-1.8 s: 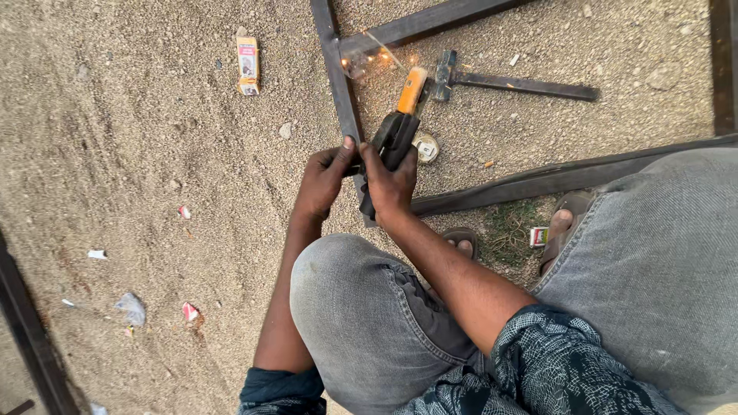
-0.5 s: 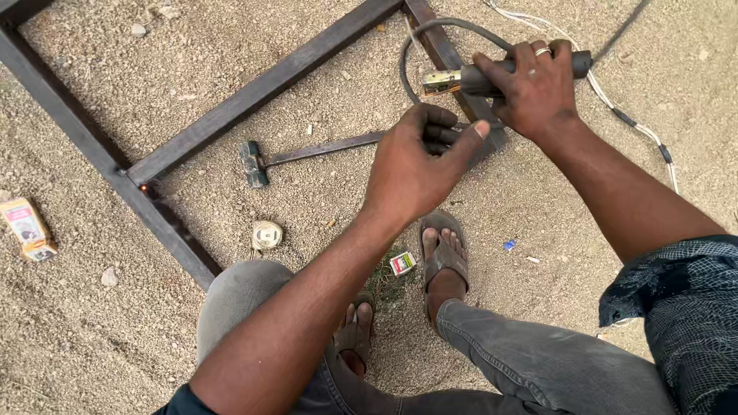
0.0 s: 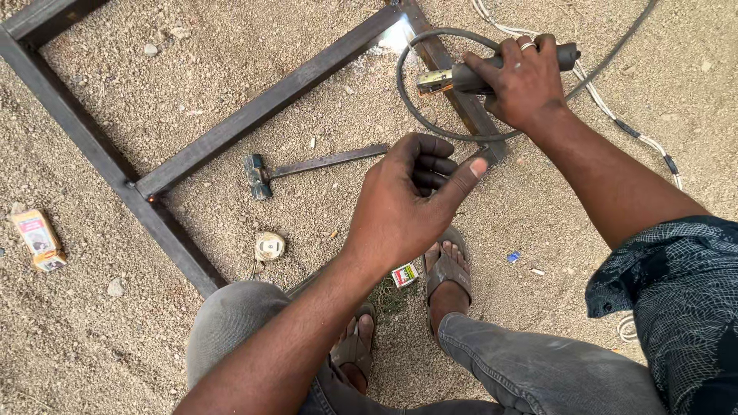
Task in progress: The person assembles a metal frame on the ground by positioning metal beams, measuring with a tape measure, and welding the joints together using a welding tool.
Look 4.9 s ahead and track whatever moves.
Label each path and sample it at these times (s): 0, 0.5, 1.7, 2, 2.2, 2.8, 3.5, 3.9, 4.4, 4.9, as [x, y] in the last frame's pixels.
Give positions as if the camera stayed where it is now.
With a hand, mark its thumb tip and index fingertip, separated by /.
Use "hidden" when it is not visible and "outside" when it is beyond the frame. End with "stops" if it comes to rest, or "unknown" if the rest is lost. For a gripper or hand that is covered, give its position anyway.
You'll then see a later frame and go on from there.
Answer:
black and orange welding electrode holder with cable: [487, 71] [488, 67] [485, 67] [490, 65] [495, 63] [496, 66] [497, 66] [503, 61] [503, 63] [510, 73]
left hand: [482, 170]/[447, 158] [486, 173]/[450, 158] [482, 172]/[447, 155] [486, 174]/[450, 156] [485, 176]/[449, 157] [489, 176]/[457, 161] [489, 179]/[453, 162] [488, 176]/[453, 160] [491, 178]/[455, 160] [426, 185]/[393, 169]
right hand: [492, 104]/[467, 59] [492, 103]/[470, 54] [488, 107]/[470, 54] [493, 105]/[477, 49] [498, 101]/[484, 49] [496, 109]/[487, 53] [495, 109]/[491, 52] [500, 105]/[501, 40] [500, 107]/[501, 42] [601, 56]/[651, 8]

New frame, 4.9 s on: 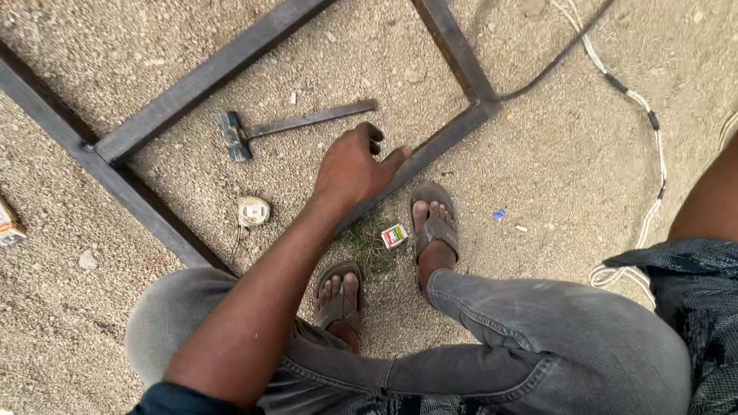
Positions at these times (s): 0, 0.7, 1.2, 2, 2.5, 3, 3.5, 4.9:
black and orange welding electrode holder with cable: [496, 37] [507, 53] [502, 85] [519, 55] [527, 23] [469, 11] outside [450, 10]
left hand: [409, 155]/[376, 140] [399, 212]/[370, 196] [325, 168]/[303, 125] [318, 170]/[301, 130] [333, 165]/[292, 137] [374, 191]/[316, 164] [367, 182]/[311, 167] [430, 143]/[383, 115]
right hand: [590, 19]/outside [484, 75]/[528, 15] [482, 98]/[510, 47] [485, 101]/[536, 29] [499, 81]/outside [448, 62]/outside [438, 43]/outside [432, 56]/outside

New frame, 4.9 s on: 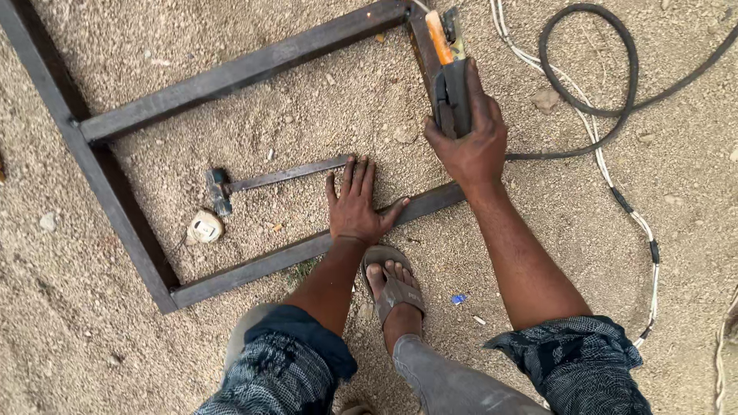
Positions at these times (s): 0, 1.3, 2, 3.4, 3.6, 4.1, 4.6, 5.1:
black and orange welding electrode holder with cable: [452, 83] [439, 80] [439, 83] [438, 85] [437, 88] [434, 90] stops
right hand: [426, 121]/[475, 62] [426, 120]/[472, 63] [429, 129]/[472, 64] [431, 131]/[475, 68] [432, 126]/[477, 71] [432, 128]/[474, 73] [435, 128]/[481, 73] [434, 134]/[477, 77]

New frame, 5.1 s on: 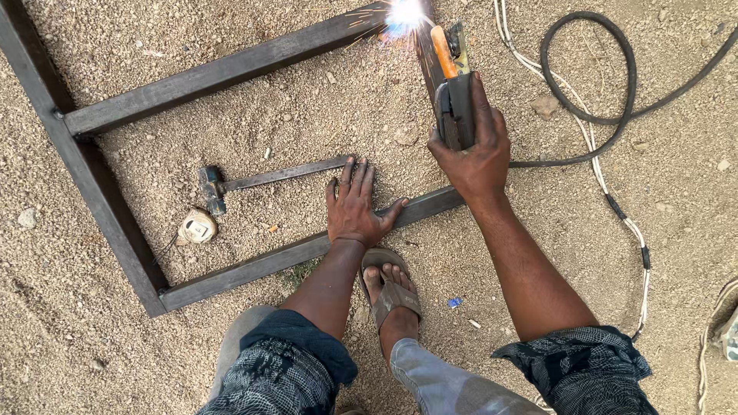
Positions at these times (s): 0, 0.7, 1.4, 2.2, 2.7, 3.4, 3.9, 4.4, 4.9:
black and orange welding electrode holder with cable: [454, 93] [476, 106] [621, 239] [535, 215] [433, 188] [433, 188] [433, 188] hidden hidden
square-tube metal frame: [234, 68] [234, 68] [234, 68] [234, 68] [234, 68] [241, 51] outside [196, 65] [215, 98]
left hand: [404, 203]/[371, 163] [406, 203]/[372, 163] [358, 231]/[318, 187] [352, 232]/[309, 190] [338, 229]/[298, 194] [345, 241]/[316, 208] [291, 234]/[286, 212] [147, 108]/[131, 70] [180, 137]/[169, 109]
right hand: [434, 133]/[480, 77] [444, 140]/[500, 86] [554, 262]/[621, 249] unknown

